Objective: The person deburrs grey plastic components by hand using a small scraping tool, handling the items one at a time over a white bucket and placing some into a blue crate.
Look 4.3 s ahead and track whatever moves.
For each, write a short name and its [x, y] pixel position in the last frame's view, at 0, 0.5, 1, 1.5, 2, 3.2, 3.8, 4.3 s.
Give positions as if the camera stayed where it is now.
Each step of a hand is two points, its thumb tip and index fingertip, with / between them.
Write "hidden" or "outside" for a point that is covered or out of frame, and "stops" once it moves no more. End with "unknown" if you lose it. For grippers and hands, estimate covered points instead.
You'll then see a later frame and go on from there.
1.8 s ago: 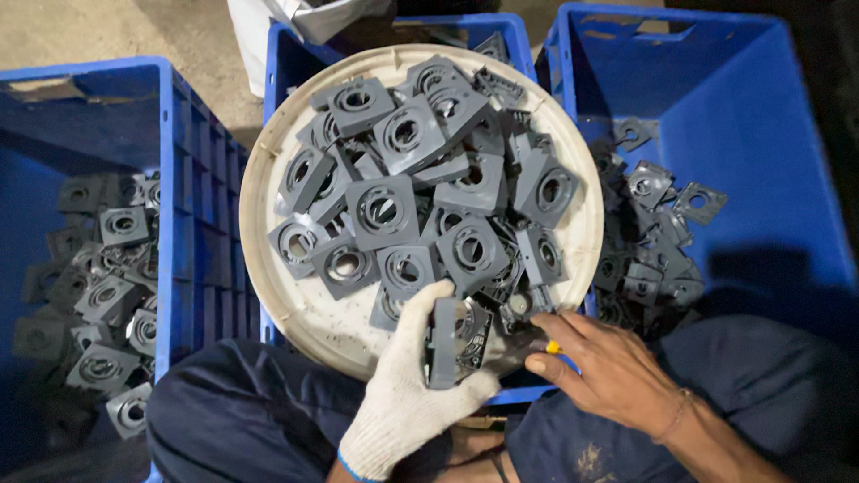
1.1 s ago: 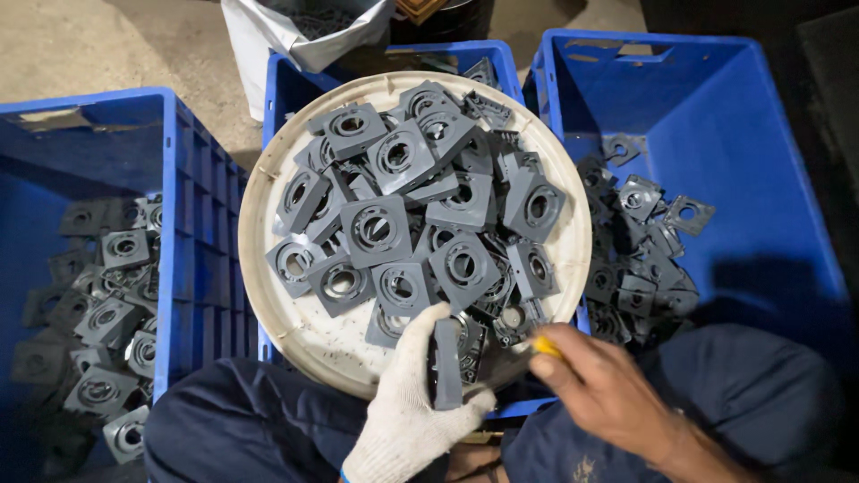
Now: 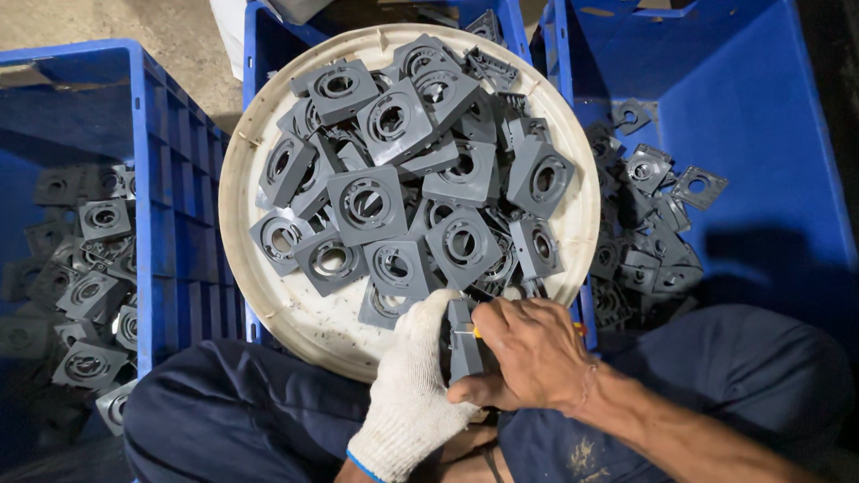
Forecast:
yellow-handled scraping knife: [479, 331] [480, 350] [480, 358] [489, 417] [477, 312] [483, 356] [513, 349] [497, 314]
grey square plastic component: [463, 341] [450, 327] [455, 333] [440, 364] [453, 352] [457, 366] [468, 346] [446, 340]
left hand: [476, 375]/[453, 295] [474, 351]/[431, 277] [477, 361]/[439, 281] [405, 352]/[450, 286] [501, 422]/[459, 297] [501, 456]/[464, 308] [500, 431]/[452, 294] [419, 314]/[425, 285]
right hand: [450, 394]/[491, 330] [451, 366]/[496, 349] [449, 380]/[495, 357] [484, 413]/[458, 376] [486, 319]/[482, 305] [493, 365]/[492, 346] [476, 375]/[477, 357] [491, 336]/[493, 302]

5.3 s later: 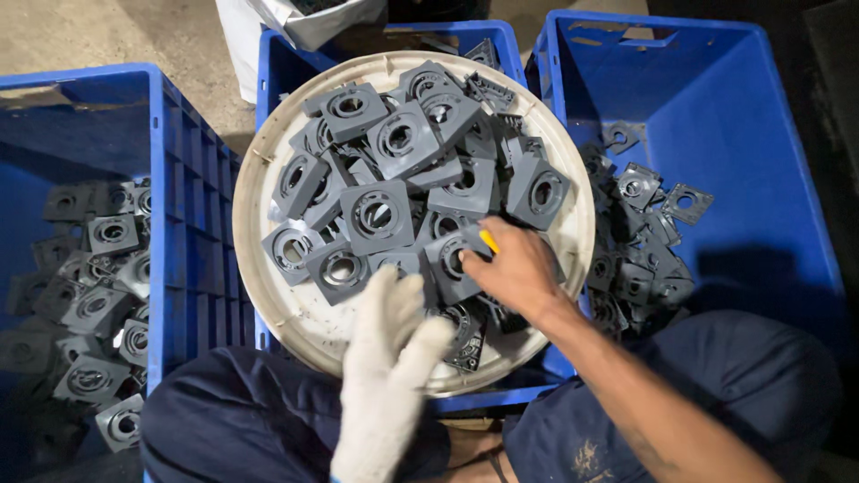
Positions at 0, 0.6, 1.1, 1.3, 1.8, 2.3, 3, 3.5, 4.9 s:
yellow-handled scraping knife: [489, 240] [501, 310] [483, 332] [482, 353] [497, 351] [515, 337] [475, 343] [477, 317] [501, 321]
grey square plastic component: [458, 263] [447, 336] [469, 338] [455, 329] [465, 336] [418, 336] [453, 337] [457, 345] [449, 340]
left hand: [438, 336]/[385, 275] [488, 382]/[443, 281] [486, 379]/[459, 293] [478, 359]/[440, 278] [478, 376]/[445, 287] [444, 372]/[417, 280] [500, 411]/[452, 290] [497, 415]/[457, 294] [424, 318]/[430, 293]
right hand: [463, 251]/[482, 220] [489, 331]/[489, 293] [458, 388]/[496, 332] [453, 372]/[494, 350] [457, 383]/[485, 358] [504, 363]/[494, 299] [496, 351]/[481, 333] [502, 336]/[482, 320] [494, 344]/[497, 307]

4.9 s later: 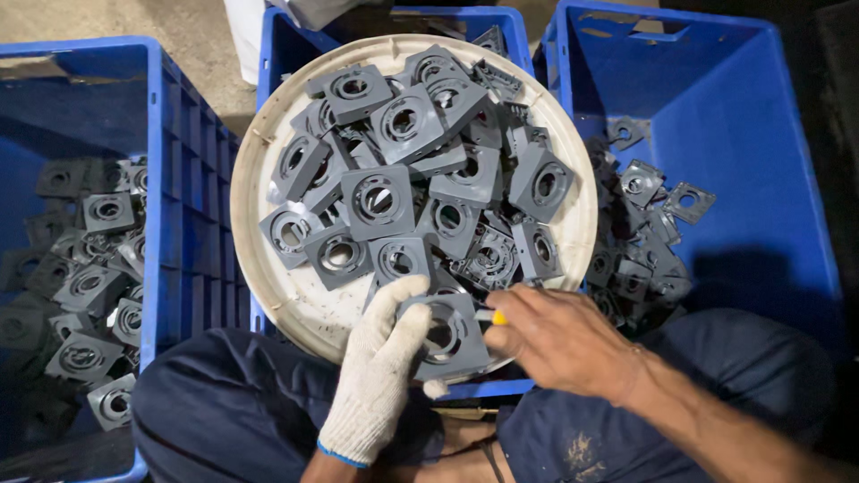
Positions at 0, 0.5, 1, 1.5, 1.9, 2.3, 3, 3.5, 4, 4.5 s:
yellow-handled scraping knife: [498, 317] [492, 354] [454, 336] [571, 300] [498, 328] [478, 324] [475, 313] [485, 310] [499, 378] hidden
grey square plastic component: [444, 335] [420, 342] [27, 253] hidden hidden hidden hidden hidden hidden hidden
grey square plastic component: hidden [458, 309] [443, 312] [503, 312] [437, 329] [448, 343] [451, 351] [456, 357] [446, 338] hidden
left hand: [420, 313]/[427, 287] [382, 312]/[396, 285] [344, 318]/[345, 282] [423, 345]/[421, 261] [457, 369]/[439, 267] [476, 377]/[432, 277] [498, 412]/[448, 295] [505, 441]/[462, 302] [483, 416]/[439, 291] [466, 322]/[443, 257]
right hand: [490, 340]/[494, 303] [474, 374]/[506, 345] [436, 357]/[465, 326] [549, 319]/[518, 319] [472, 328]/[474, 309] [449, 395]/[477, 302] [487, 319]/[478, 308] [498, 316]/[488, 302] [491, 401]/[479, 366] [482, 335]/[474, 325]

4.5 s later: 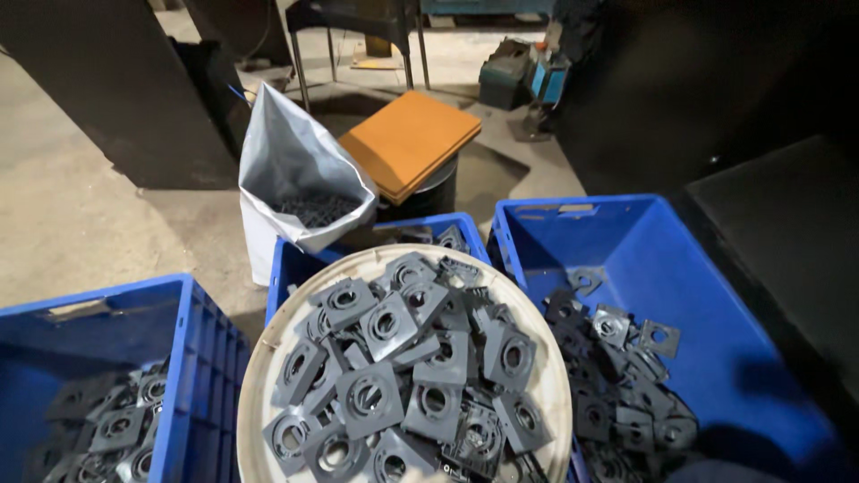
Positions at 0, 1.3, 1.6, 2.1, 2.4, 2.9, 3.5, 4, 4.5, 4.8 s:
yellow-handled scraping knife: hidden [485, 473] [520, 444] [492, 440] [488, 454] [512, 426] outside [496, 443] outside [469, 481]
grey square plastic component: hidden [462, 472] [462, 466] [442, 455] [448, 465] [146, 437] stops
grey square plastic component: hidden hidden hidden hidden hidden [460, 456] [465, 474] [439, 480] outside outside
left hand: [464, 448]/[440, 383] outside/[445, 418] outside/[449, 421] [409, 441]/[413, 410] [416, 455]/[414, 420] outside/[260, 458] outside/[432, 428] outside/[452, 428] outside/[452, 427] outside/[453, 441]
right hand: [492, 467]/[483, 456] outside/[497, 478] [475, 476]/[491, 464] outside/[493, 421] outside/[501, 448] [486, 439]/[504, 426] outside [502, 450]/[491, 432] outside outside/[476, 474]

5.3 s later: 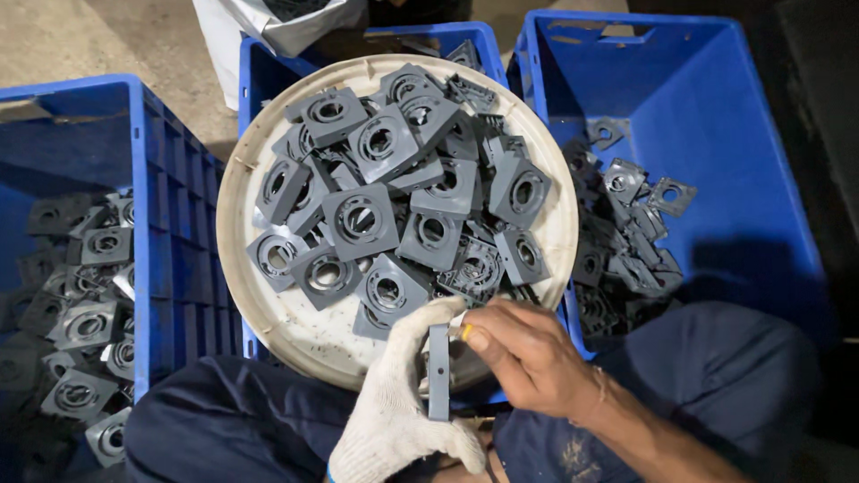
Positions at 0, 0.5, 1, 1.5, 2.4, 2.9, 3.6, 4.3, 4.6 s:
yellow-handled scraping knife: [466, 330] [478, 398] [508, 351] [464, 352] [468, 350] [483, 369] [479, 379] [478, 331] [472, 346]
grey square plastic component: [439, 372] [428, 363] [434, 358] [448, 369] [455, 359] [436, 350] [441, 358] [422, 350] [428, 354]
left hand: [484, 444]/[445, 333] [426, 391]/[435, 320] [481, 397]/[430, 308] [480, 410]/[445, 313] [471, 399]/[439, 313] [470, 380]/[417, 306] [471, 390]/[418, 311] [397, 339]/[400, 307] [408, 345]/[402, 314]
right hand: [475, 338]/[465, 329] [460, 433]/[459, 372] [477, 365]/[472, 341] [445, 429]/[470, 339] [451, 406]/[473, 340] [457, 401]/[487, 372] [445, 407]/[481, 379] [458, 375]/[480, 317] [451, 403]/[487, 341]

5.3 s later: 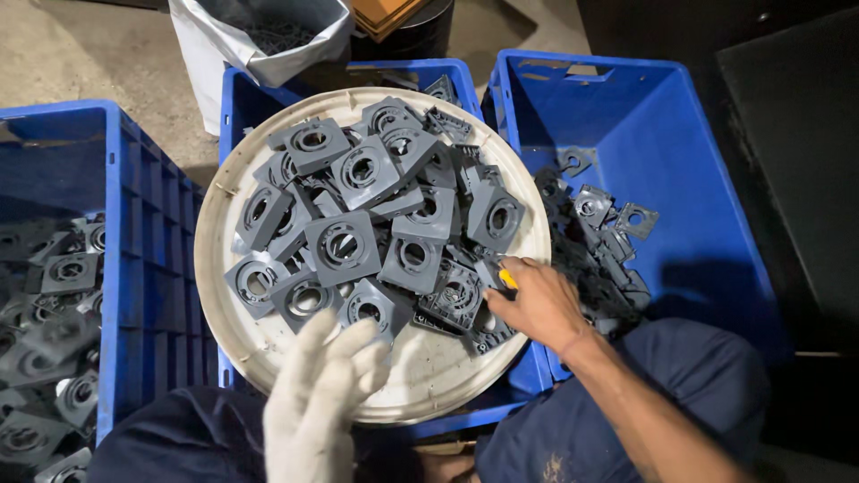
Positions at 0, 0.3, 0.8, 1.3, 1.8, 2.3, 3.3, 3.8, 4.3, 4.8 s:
yellow-handled scraping knife: [507, 278] [531, 291] [485, 327] [440, 354] [434, 376] [424, 387] [459, 348] [437, 376] [440, 389] [440, 403]
grey square plastic component: [497, 272] [510, 282] [387, 384] [421, 390] [412, 389] [398, 396] [402, 383] [425, 385] [413, 377] [413, 385]
left hand: [338, 362]/[329, 321] [396, 387]/[363, 319] [409, 439]/[398, 331] [461, 461]/[424, 338] [460, 461]/[413, 336] [442, 459]/[420, 347] [449, 428]/[404, 328] [448, 427]/[404, 338] [434, 407]/[390, 335] [443, 416]/[397, 338]
right hand: [489, 296]/[503, 265] [515, 296]/[518, 265] [457, 355]/[460, 310] [456, 363]/[449, 353] [455, 384]/[439, 368] [433, 393]/[429, 385] [452, 364]/[451, 338] [413, 436]/[442, 365] [412, 421]/[450, 388] [412, 427]/[453, 399]

